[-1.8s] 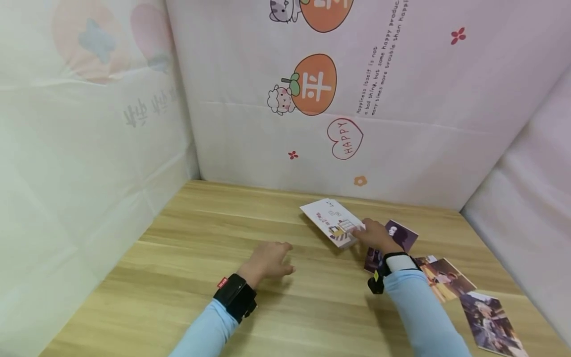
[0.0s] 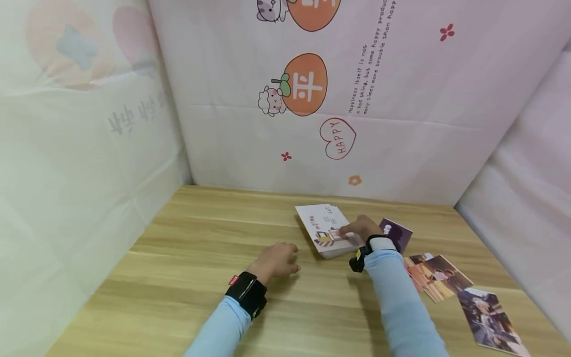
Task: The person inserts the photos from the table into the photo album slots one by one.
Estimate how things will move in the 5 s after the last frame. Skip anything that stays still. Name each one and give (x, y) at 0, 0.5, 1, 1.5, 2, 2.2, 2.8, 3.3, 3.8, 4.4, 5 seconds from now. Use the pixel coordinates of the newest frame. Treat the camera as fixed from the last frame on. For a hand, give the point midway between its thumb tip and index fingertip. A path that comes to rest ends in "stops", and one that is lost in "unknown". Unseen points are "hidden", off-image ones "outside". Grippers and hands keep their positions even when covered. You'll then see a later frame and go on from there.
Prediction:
white photo album with illustrated cover: (327, 229) (326, 230) (328, 229) (326, 227) (327, 225) (331, 222) (323, 252) (319, 266) (321, 266) (321, 279) (321, 279)
left hand: (304, 261) (302, 260) (303, 260) (303, 260) (301, 258) (301, 256) (291, 263) (283, 272) (283, 275) (283, 279) (291, 283)
right hand: (353, 228) (349, 232) (352, 232) (354, 226) (350, 226) (354, 226) (348, 261) (341, 274) (344, 276) (348, 287) (348, 285)

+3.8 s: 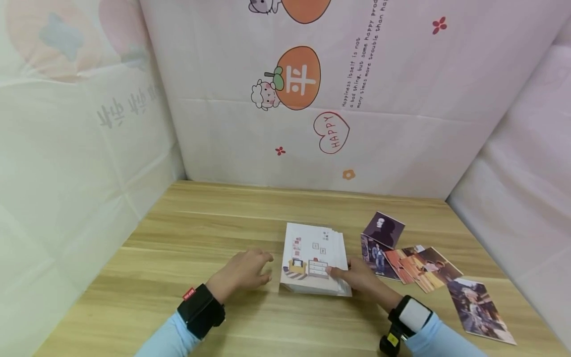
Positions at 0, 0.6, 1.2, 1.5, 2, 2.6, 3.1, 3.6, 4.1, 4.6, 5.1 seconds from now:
white photo album with illustrated cover: (314, 259) (314, 271) stops
left hand: (277, 268) (277, 272) (285, 276) (294, 295) (294, 298) (294, 297) (294, 295) (307, 293) (333, 301) (332, 295) (331, 279)
right hand: (337, 269) (341, 279) (341, 277) (340, 288) (344, 292) stops

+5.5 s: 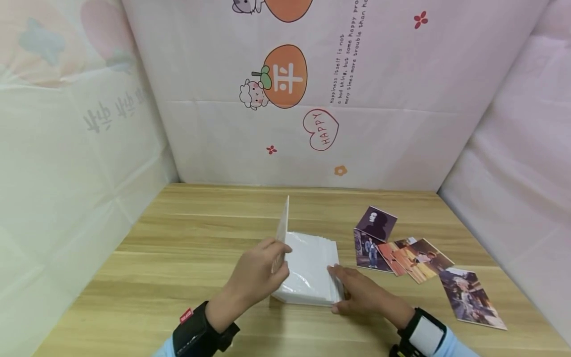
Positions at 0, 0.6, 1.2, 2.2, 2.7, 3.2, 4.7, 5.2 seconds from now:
white photo album with illustrated cover: (306, 268) (289, 265) (281, 265) stops
left hand: (293, 258) (243, 253) (228, 278) (233, 288) (246, 287) (275, 293) (277, 295) (283, 297)

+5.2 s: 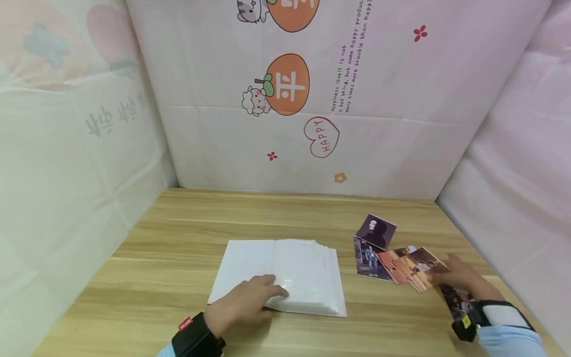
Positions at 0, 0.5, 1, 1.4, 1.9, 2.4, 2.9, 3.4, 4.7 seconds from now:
orange-toned photo of a person in a white shirt: (422, 269) (423, 268) (423, 266) (422, 262) (420, 260) (400, 247) (364, 235) (339, 220) (303, 214)
right hand: (444, 266) (445, 268) (449, 261) (448, 256) (446, 253) (420, 236) (384, 220) (359, 207) (323, 203)

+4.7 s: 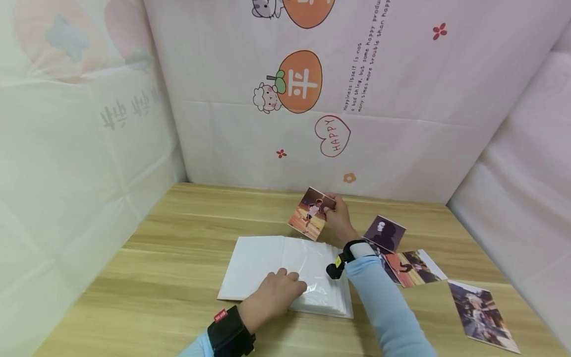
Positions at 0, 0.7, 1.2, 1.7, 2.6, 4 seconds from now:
orange-toned photo of a person in a white shirt: (312, 213) (310, 214) (310, 215) (311, 219) (310, 223) (308, 245)
right hand: (332, 203) (330, 205) (330, 205) (330, 207) (327, 210) (318, 227)

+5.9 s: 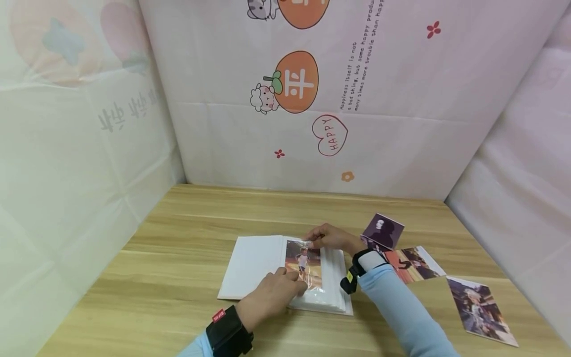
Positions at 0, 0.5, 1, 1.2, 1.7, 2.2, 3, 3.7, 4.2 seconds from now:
orange-toned photo of a person in a white shirt: (303, 264) (303, 264) (303, 264) (303, 264) (303, 264) (303, 264) (303, 264) (303, 264) (299, 250)
left hand: (300, 304) (299, 303) (297, 302) (297, 302) (296, 298) (299, 299) (301, 292) (308, 290) (298, 277)
right hand: (313, 243) (316, 236) (329, 256) (334, 268) (342, 287) stops

